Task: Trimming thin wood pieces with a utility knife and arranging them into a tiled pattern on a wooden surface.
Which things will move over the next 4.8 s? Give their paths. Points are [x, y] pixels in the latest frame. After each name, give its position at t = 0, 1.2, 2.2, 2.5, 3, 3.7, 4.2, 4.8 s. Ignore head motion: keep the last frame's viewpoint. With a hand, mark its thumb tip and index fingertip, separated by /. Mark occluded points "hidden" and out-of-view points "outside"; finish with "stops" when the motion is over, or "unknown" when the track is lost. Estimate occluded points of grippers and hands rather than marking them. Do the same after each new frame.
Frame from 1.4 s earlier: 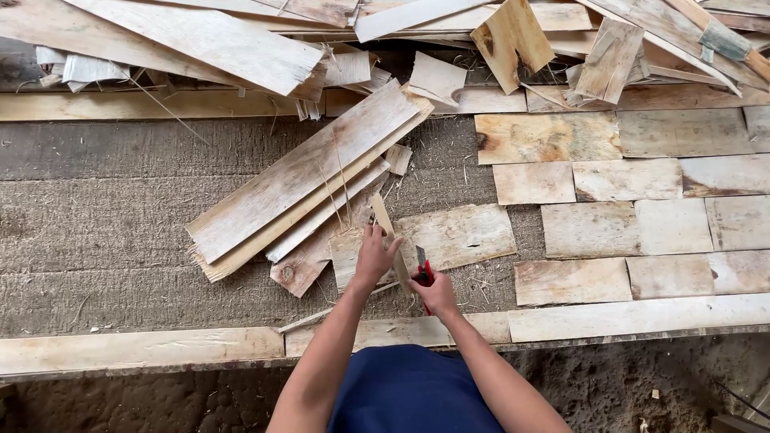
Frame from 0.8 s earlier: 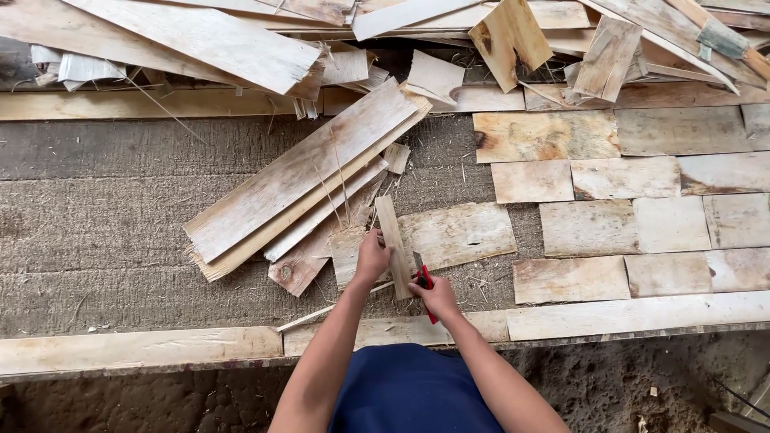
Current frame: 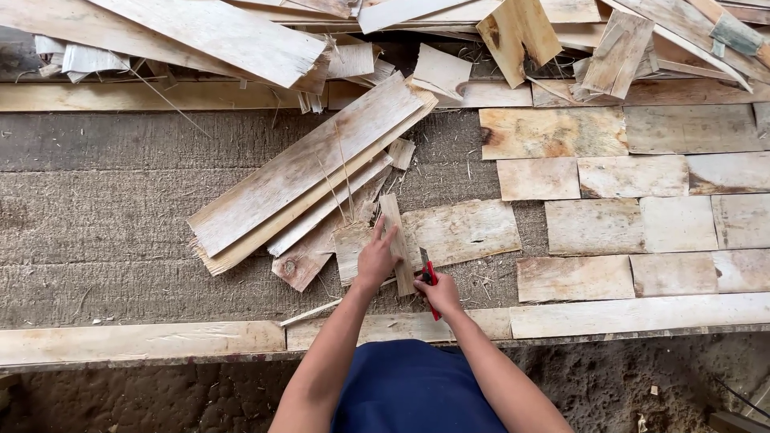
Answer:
red utility knife: [430, 279] [430, 279] [428, 277] [429, 257] [410, 232] [405, 234] [411, 259] [417, 281]
right hand: [414, 285]/[415, 281] [414, 287]/[416, 284] [415, 285]/[415, 283] [418, 265]/[416, 264] [397, 246]/[408, 248] [395, 249]/[404, 252] [402, 272]/[411, 275] [410, 294]/[419, 295]

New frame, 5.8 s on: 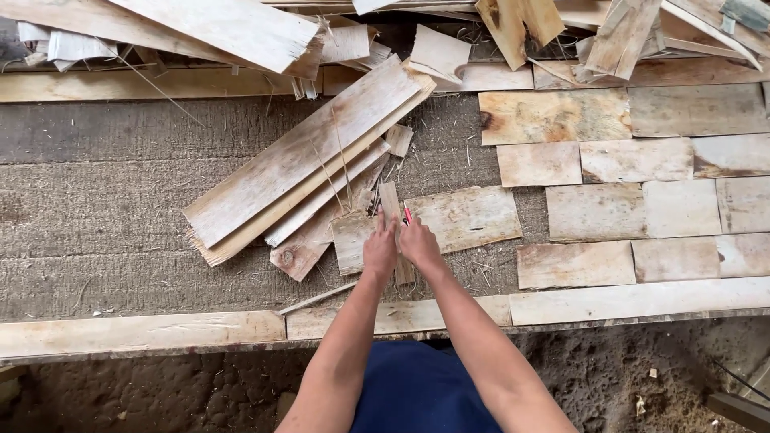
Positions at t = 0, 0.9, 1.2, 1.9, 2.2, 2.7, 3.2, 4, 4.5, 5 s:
red utility knife: [409, 216] [408, 238] [415, 259] [422, 254] [411, 221] [403, 215] [409, 240] [419, 275] [442, 277] [429, 284]
narrow wooden straightedge strip: [397, 233] [396, 230] [397, 233] [396, 232] [397, 231] [396, 232] [396, 230] [398, 233] [398, 231] [397, 173]
left hand: [391, 248]/[396, 220] [394, 244]/[396, 218] [397, 252]/[396, 217] [399, 252]/[396, 219] [392, 253]/[396, 220] [390, 251]/[396, 222] [393, 246]/[397, 220] [399, 252]/[396, 219] [409, 248]/[397, 214] [383, 198]/[385, 171]
right hand: [395, 228]/[406, 235] [397, 251]/[407, 257] [407, 268]/[416, 275] [411, 263]/[422, 270] [401, 235]/[410, 239] [391, 228]/[404, 232] [402, 250]/[412, 256] [411, 285]/[420, 292] [432, 270]/[431, 279] [430, 298]/[426, 288]

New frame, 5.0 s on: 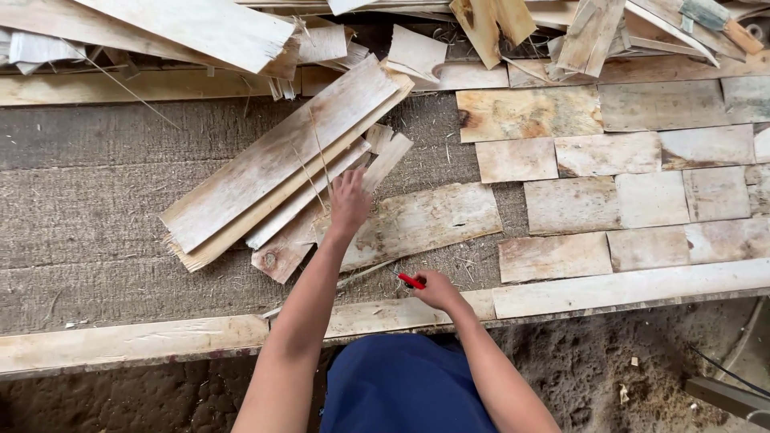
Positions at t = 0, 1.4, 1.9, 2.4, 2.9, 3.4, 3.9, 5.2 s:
red utility knife: [413, 281] [404, 285] [446, 292] stops
wide pale wood veneer sheet: [409, 225] [385, 230] [439, 222] [456, 245] [447, 251] [449, 238] [433, 231] [421, 249]
left hand: [365, 198]/[366, 171] [359, 231]/[353, 232] [402, 211]/[395, 223] [427, 206]/[410, 234] [420, 202]/[412, 235] [411, 194]/[410, 229] [405, 188]/[411, 187] [410, 216]/[415, 210]
right hand: [414, 295]/[411, 286] [415, 291]/[406, 278] [435, 206]/[432, 199] [431, 198]/[441, 210] [437, 191]/[445, 215] [455, 204]/[460, 200] [445, 233]/[441, 207] [462, 218]/[471, 196]

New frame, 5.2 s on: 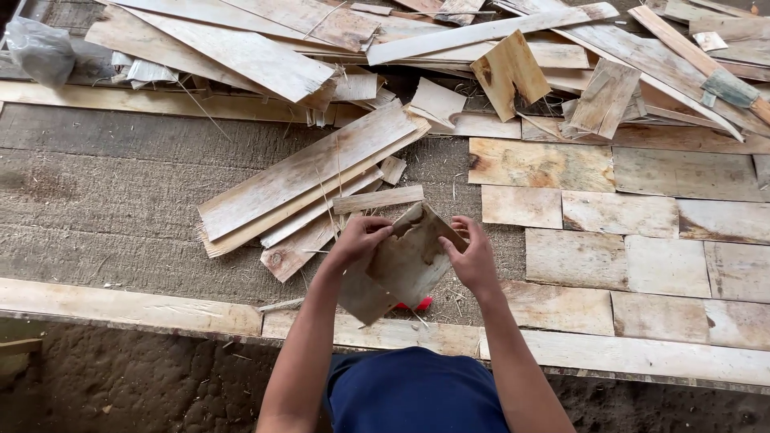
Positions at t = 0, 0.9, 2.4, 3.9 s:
red utility knife: [416, 303] [416, 303] [418, 292] [412, 254]
wide pale wood veneer sheet: [397, 262] [379, 276] [383, 254] [384, 254]
left hand: [391, 230]/[397, 226] [369, 237]/[375, 224] [385, 270]/[375, 225] [389, 269]/[399, 241]
right hand: [440, 240]/[453, 222] [437, 245]/[434, 242] [425, 302]/[434, 298] [415, 275]/[420, 279]

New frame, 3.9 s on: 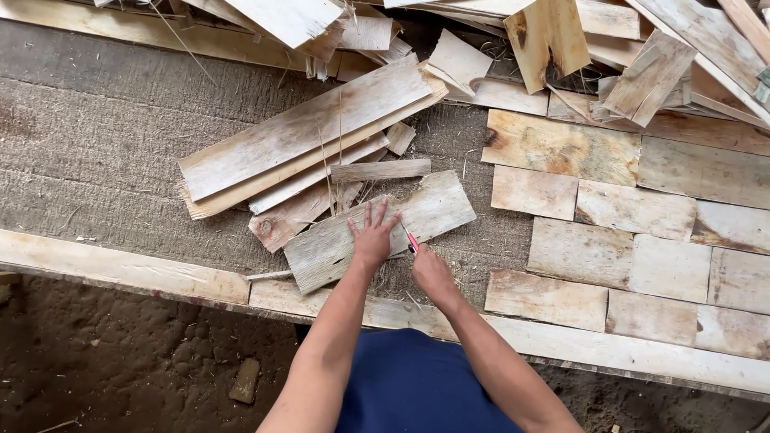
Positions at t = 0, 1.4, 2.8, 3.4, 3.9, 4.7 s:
red utility knife: [414, 243] [423, 266] [395, 203] stops
left hand: [386, 248]/[398, 219] [389, 247]/[379, 207] stops
right hand: [413, 260]/[418, 263] [420, 280]/[427, 281] [393, 213]/[402, 221] stops

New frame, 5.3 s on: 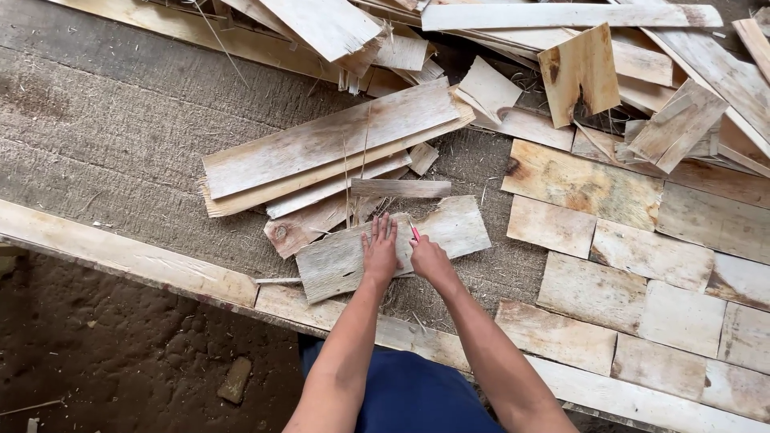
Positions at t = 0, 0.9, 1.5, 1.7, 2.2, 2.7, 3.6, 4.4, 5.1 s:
red utility knife: [416, 235] [424, 253] [425, 302] [424, 307] [446, 322] [446, 322] [446, 322] [446, 322] [464, 266]
wide pale wood veneer sheet: [393, 248] [393, 248] [393, 255] [392, 254] [409, 272] [411, 283] [356, 280] [339, 270] [359, 270]
small stained veneer offcut: hidden hidden hidden hidden hidden hidden [483, 273] [449, 170] [449, 170]
left hand: [402, 269]/[394, 224] [402, 268]/[393, 223] [400, 236]/[391, 226] [401, 233]/[395, 229] [432, 238]/[415, 239] [437, 236]/[421, 250] [423, 231]/[411, 245] [390, 227]/[382, 228] [398, 218]/[393, 218]
right hand: [410, 245]/[418, 253] [416, 260]/[424, 268] [425, 314]/[427, 298] [421, 316]/[427, 301] [444, 242]/[446, 238] [442, 237]/[446, 260] [460, 229]/[462, 257] [421, 302]/[426, 290] [447, 274]/[451, 275]

